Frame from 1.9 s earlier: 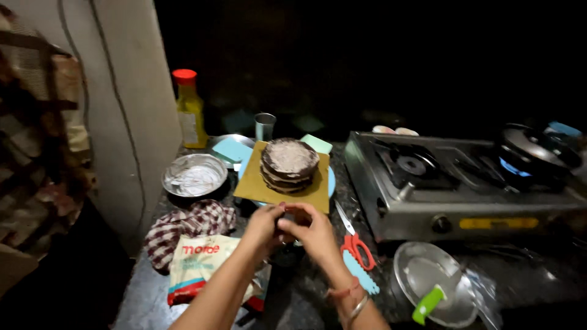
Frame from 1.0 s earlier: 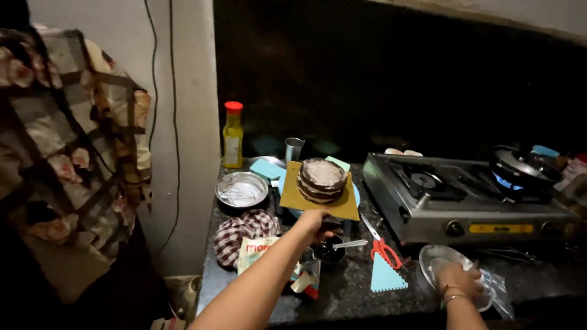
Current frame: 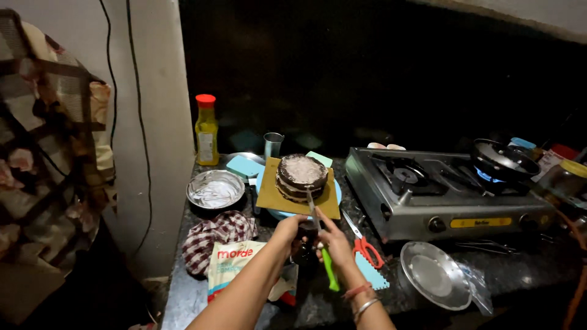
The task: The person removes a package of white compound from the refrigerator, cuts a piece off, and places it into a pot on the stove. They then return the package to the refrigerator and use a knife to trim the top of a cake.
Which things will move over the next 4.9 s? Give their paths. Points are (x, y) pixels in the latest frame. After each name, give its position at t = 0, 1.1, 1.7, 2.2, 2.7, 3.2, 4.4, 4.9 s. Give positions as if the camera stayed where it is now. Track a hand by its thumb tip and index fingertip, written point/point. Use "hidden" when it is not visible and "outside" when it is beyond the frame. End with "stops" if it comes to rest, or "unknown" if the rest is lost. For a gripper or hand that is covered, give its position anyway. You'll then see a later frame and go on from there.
knife with green handle: (321, 238) (317, 206) (306, 212) (307, 214) (301, 211) (295, 216) (291, 228) (300, 247)
piece of dark chocolate: (307, 226) (298, 225) (294, 227) (294, 231) (277, 232) (270, 239) (279, 239) (281, 239)
left hand: (305, 215)/(307, 228) (297, 216)/(300, 219) (294, 218)/(300, 221) (289, 220)/(294, 224) (278, 216)/(282, 224) (268, 227)/(275, 231) (265, 223)/(266, 229) (275, 217)/(271, 222)
right hand: (319, 235)/(318, 211) (312, 216)/(310, 202) (305, 220)/(299, 210) (306, 219)/(297, 211) (295, 220)/(285, 211) (290, 224)/(277, 216) (287, 228)/(275, 222) (287, 233)/(275, 232)

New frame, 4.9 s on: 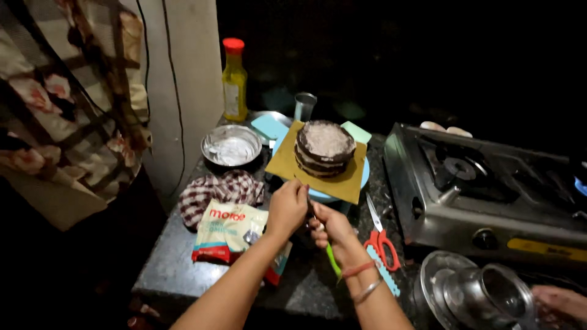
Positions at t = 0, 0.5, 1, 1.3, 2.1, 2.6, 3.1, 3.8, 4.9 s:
knife with green handle: (317, 225) (324, 240) (328, 232) (323, 230) (316, 194) (312, 187) (311, 191) (322, 222) (307, 186)
left hand: (305, 184)/(301, 189) (316, 196)/(312, 198) (300, 194)/(304, 199) (307, 206)/(306, 208) (312, 200)/(314, 207) (309, 195)/(313, 200) (311, 201)/(314, 205) (304, 191)/(304, 193) (306, 198)/(312, 201)
right hand: (317, 206)/(306, 201) (323, 214)/(321, 221) (329, 210)/(316, 208) (324, 216)/(314, 205) (318, 204)/(318, 192) (315, 199)/(313, 187) (314, 205)/(313, 193) (325, 202)/(319, 191) (305, 201)/(313, 183)

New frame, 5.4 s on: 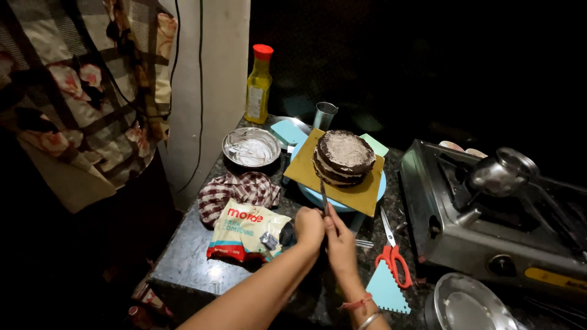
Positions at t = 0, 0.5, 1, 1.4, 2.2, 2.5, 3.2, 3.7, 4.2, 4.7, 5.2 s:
knife with green handle: (326, 205) (325, 207) (331, 233) (332, 238) (328, 206) (326, 198) (327, 200) (322, 200) (323, 201) (331, 216) (330, 214)
left hand: (316, 210)/(319, 215) (314, 206)/(314, 210) (314, 190)/(309, 192) (302, 185)/(299, 190) (306, 192)/(304, 200) (311, 206)/(315, 211) (316, 209)/(324, 213) (312, 204)/(311, 211) (306, 200)/(303, 205) (313, 200)/(304, 209) (315, 206)/(318, 216)
right hand: (326, 217)/(329, 202) (329, 218)/(326, 207) (335, 209)/(321, 205) (329, 217)/(321, 221) (331, 214)/(333, 206) (323, 212)/(329, 194) (327, 216)/(334, 199) (323, 213)/(326, 198) (327, 220)/(332, 196) (333, 234)/(333, 206) (318, 220)/(333, 198)

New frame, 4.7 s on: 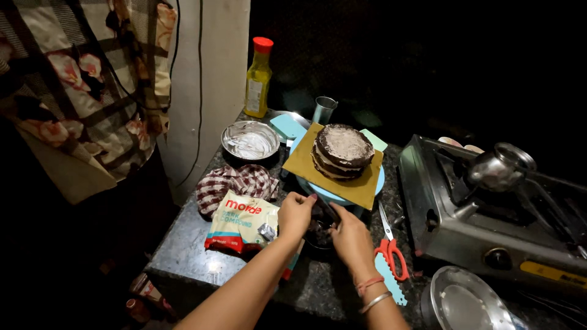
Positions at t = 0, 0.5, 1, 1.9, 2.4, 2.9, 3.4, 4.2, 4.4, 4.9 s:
knife with green handle: (330, 212) (328, 209) (334, 201) (333, 214) (333, 201) (326, 202) (326, 206) (331, 216) (335, 213) (338, 211)
left hand: (313, 196)/(304, 205) (316, 202)/(319, 212) (324, 202)/(328, 209) (325, 211)/(320, 219) (322, 203)/(326, 212) (317, 202)/(320, 212) (302, 189)/(302, 204) (319, 210)/(323, 216) (321, 212)/(322, 219) (327, 214)/(328, 225)
right hand: (332, 229)/(333, 201) (317, 214)/(332, 194) (327, 209)/(340, 193) (322, 219)/(335, 198) (328, 212)/(340, 197) (324, 213)/(332, 199) (331, 235)/(332, 198) (317, 222)/(336, 201) (325, 218)/(341, 200) (329, 216)/(344, 198)

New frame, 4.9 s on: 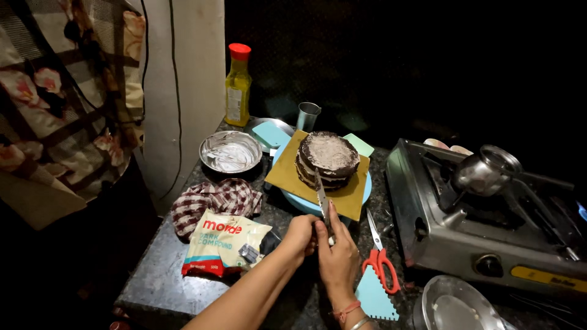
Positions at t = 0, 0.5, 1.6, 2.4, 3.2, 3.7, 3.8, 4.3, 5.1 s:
knife with green handle: (327, 216) (322, 209) (318, 214) (328, 211) (336, 214) (332, 206) (333, 207) (332, 208) (330, 191)
piece of dark chocolate: hidden hidden (297, 209) (303, 210) (317, 208) (322, 208) (322, 208) (321, 203) hidden
left hand: (315, 218)/(317, 229) (316, 212)/(323, 219) (286, 198)/(293, 198) (294, 198)/(299, 197) (310, 198)/(321, 203) (318, 200)/(325, 204) (321, 203)/(329, 205) (319, 190)/(331, 195) (331, 192)/(339, 189)
right hand: (318, 223)/(331, 203) (322, 219)/(329, 204) (315, 222)/(324, 218) (323, 223)/(333, 212) (322, 222)/(337, 197) (322, 215)/(337, 194) (323, 213)/(337, 194) (325, 214)/(338, 197) (328, 213)/(338, 195)

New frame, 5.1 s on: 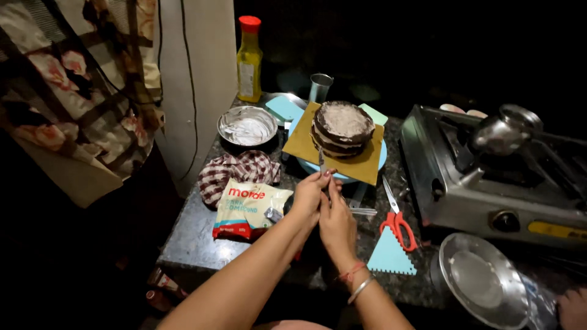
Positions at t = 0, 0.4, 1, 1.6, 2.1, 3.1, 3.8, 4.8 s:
knife with green handle: (324, 174) (323, 171) (319, 183) (343, 211) (343, 210) (336, 192) (327, 184) (333, 209)
left hand: (327, 175)/(335, 172) (325, 173)/(333, 171) (316, 165)/(325, 179) (317, 200)/(325, 186) (318, 199)/(317, 180) (322, 194)/(326, 197) (322, 191)/(326, 198) (319, 195)/(317, 194)
right hand: (323, 195)/(333, 177) (323, 195)/(332, 176) (327, 190)/(324, 180) (342, 186)/(331, 198) (345, 186)/(328, 193) (335, 193)/(335, 179) (323, 191)/(328, 177) (334, 192)/(323, 186)

